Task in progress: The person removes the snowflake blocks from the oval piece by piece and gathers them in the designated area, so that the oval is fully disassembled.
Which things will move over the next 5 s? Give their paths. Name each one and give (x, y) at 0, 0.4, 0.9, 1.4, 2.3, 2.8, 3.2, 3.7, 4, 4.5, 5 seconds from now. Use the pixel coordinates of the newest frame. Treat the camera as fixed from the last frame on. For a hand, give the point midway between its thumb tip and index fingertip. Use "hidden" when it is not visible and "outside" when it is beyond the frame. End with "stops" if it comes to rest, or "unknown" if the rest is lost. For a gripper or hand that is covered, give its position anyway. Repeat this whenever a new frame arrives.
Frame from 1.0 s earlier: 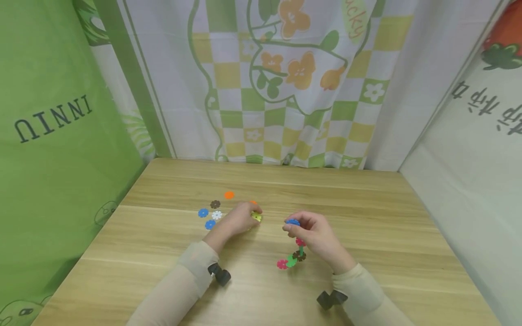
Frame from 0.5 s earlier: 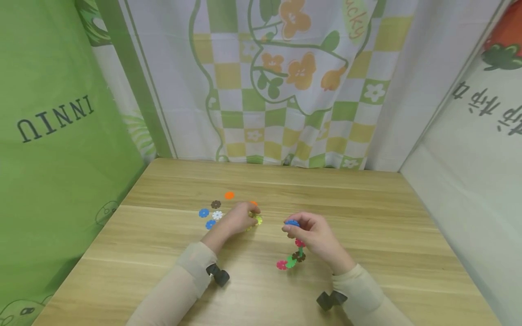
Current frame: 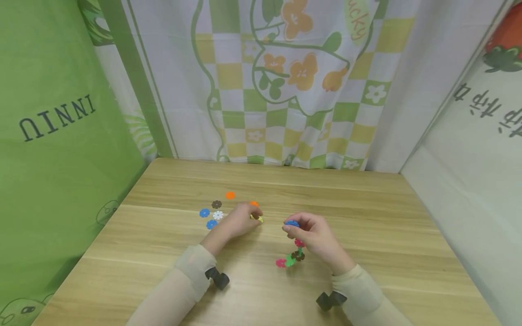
blue snowflake block: (292, 224) (291, 224) (290, 224) (290, 225) (288, 228) (284, 223) (278, 219) stops
left hand: (266, 218) (270, 219) (274, 220) (280, 223) (286, 229) (281, 222) (277, 218) (279, 216) (280, 217) (286, 219) (286, 220)

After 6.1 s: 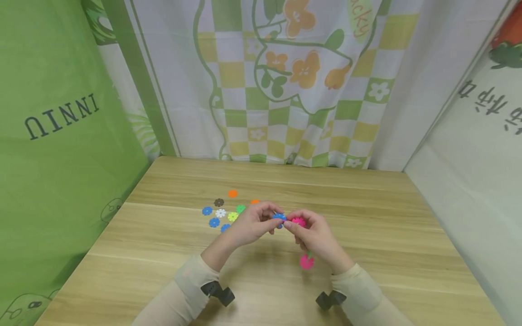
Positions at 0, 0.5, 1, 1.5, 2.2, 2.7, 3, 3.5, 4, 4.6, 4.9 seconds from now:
blue snowflake block: (279, 220) (279, 220) (278, 221) (279, 222) (277, 223) (276, 224) (275, 224) (274, 223) (269, 220) (262, 218) (259, 220)
left hand: (286, 218) (286, 219) (286, 220) (286, 220) (284, 221) (282, 224) (282, 223) (281, 220) (277, 217) (270, 216) (266, 218)

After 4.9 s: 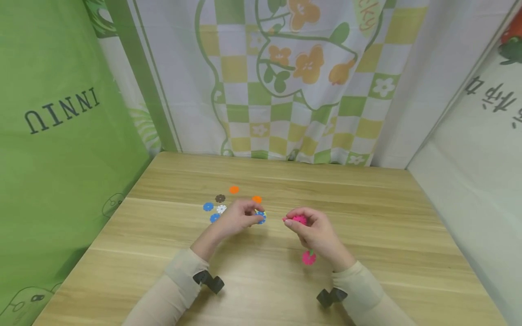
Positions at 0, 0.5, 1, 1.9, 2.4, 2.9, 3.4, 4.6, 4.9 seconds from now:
blue snowflake block: (260, 217) (255, 221) (251, 226) (250, 231) (251, 231) (251, 231) (251, 231) hidden hidden
left hand: (268, 215) (263, 218) (259, 224) (258, 226) (262, 220) (266, 218) (271, 218) (285, 228) (285, 228)

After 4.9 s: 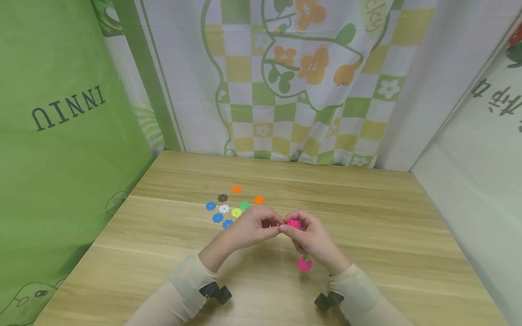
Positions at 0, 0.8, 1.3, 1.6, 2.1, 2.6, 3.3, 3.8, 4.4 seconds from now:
pink snowflake block: (283, 225) (280, 221) (282, 220) (282, 221) (282, 221) (281, 221) (281, 220) (280, 220) (277, 217)
right hand: (285, 225) (287, 216) (290, 214) stops

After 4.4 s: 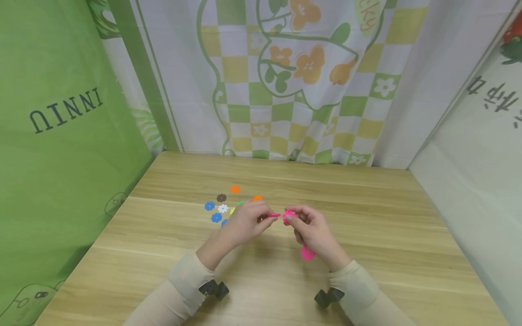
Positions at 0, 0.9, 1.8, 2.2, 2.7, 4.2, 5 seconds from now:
pink snowflake block: (274, 216) (265, 213) (251, 219) (241, 231) (236, 236) hidden hidden
left hand: (279, 219) (275, 214) (258, 215) (248, 226) (242, 233) (267, 225) (289, 223)

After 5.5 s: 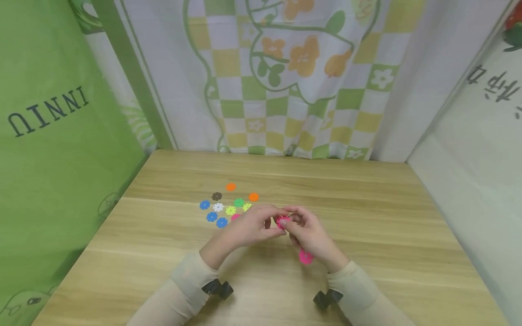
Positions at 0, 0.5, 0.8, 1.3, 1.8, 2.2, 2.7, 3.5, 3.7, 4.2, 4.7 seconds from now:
chain of interlocked snowflake blocks: (295, 239) (289, 238) (288, 238) (285, 237) (283, 237) (285, 237) (283, 228) (279, 223) (279, 221) (278, 221) (276, 215)
left hand: (290, 224) (282, 226) (280, 227) (277, 226) (275, 226) (275, 225) (279, 221) (282, 224) (283, 222) (283, 221) (281, 218)

